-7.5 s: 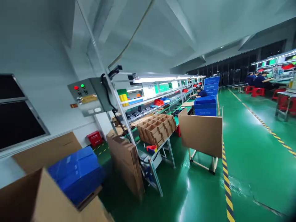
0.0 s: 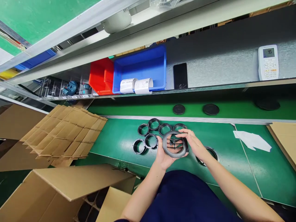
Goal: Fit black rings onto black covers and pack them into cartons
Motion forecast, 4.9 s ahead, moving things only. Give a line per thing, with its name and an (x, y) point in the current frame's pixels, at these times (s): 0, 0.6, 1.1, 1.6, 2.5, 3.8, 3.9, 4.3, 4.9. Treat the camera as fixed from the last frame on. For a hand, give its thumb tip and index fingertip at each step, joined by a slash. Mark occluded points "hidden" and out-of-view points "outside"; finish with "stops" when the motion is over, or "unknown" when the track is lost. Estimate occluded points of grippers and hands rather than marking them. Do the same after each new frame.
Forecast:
round black vent cover: (175, 145) (169, 146) (178, 130) (181, 126) stops
round black vent cover: (179, 109) (179, 109) (179, 109) (179, 109) (176, 139) (195, 161) (202, 156) (206, 152) (208, 152)
round black vent cover: (210, 109) (210, 109) (210, 109) (210, 109) (210, 109) (210, 109) (210, 109) (210, 109) (195, 106)
left hand: (158, 136)/(176, 136) (162, 134)/(173, 137) (161, 140)/(166, 142) (157, 140)/(159, 140) (164, 128)/(174, 125) (189, 146)/(198, 151) (187, 146)/(193, 150) (173, 147)/(178, 149) (164, 141)/(166, 142)
right hand: (187, 135)/(177, 137) (168, 157)/(167, 135) (174, 133)/(178, 121) (175, 115)/(178, 112) (184, 134)/(180, 131) (196, 171)/(199, 148) (199, 165)/(204, 145) (199, 151)/(206, 139) (198, 105)/(200, 108)

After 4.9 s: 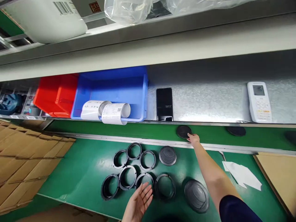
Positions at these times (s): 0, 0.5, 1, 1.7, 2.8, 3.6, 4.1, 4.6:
round black vent cover: (184, 131) (162, 187) outside outside (161, 198) (165, 201) (168, 202) (168, 202)
round black vent cover: (236, 131) (236, 131) (236, 131) (236, 131) (236, 131) (202, 154) (160, 183) outside
left hand: (144, 185)/(147, 183) (147, 177)/(164, 172) (150, 213)/(166, 203) (149, 214)/(169, 208) (128, 220)/(135, 214) unknown
right hand: (187, 130)/(189, 133) (176, 191)/(171, 192) (176, 220)/(166, 207) outside/(171, 210) (154, 195)/(155, 177) (220, 125)/(218, 127) (167, 187)/(164, 190) (156, 214)/(147, 206)

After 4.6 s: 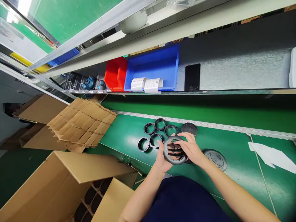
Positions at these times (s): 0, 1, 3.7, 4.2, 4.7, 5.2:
round black vent cover: (176, 150) (166, 147) (172, 130) stops
round black vent cover: outside outside outside (178, 140) (182, 147) (175, 158)
left hand: (159, 139)/(174, 135) (156, 149)/(167, 151) (209, 110)/(210, 109) (180, 124)/(191, 123) (173, 136)/(188, 139) (167, 148)/(179, 152)
right hand: (180, 144)/(173, 143) (166, 156)/(166, 137) unknown

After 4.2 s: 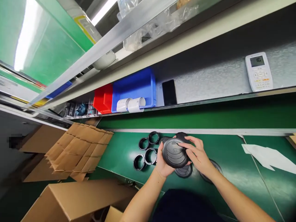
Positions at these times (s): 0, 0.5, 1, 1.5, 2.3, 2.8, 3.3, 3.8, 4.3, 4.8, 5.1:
round black vent cover: (184, 171) (184, 171) (184, 171) (184, 171) (181, 169) (146, 204) outside (125, 213) (130, 210) stops
round black vent cover: (176, 153) (172, 169) (166, 181) (163, 165) (167, 169) (126, 214) outside outside outside stops
left hand: (163, 143)/(175, 139) (157, 157)/(172, 157) (158, 168)/(170, 171) (147, 178)/(154, 179) (171, 181)/(167, 160) unknown
right hand: (187, 151)/(181, 146) (181, 160)/(172, 160) (168, 201)/(162, 177) (159, 173)/(160, 155) (178, 178)/(178, 160) unknown

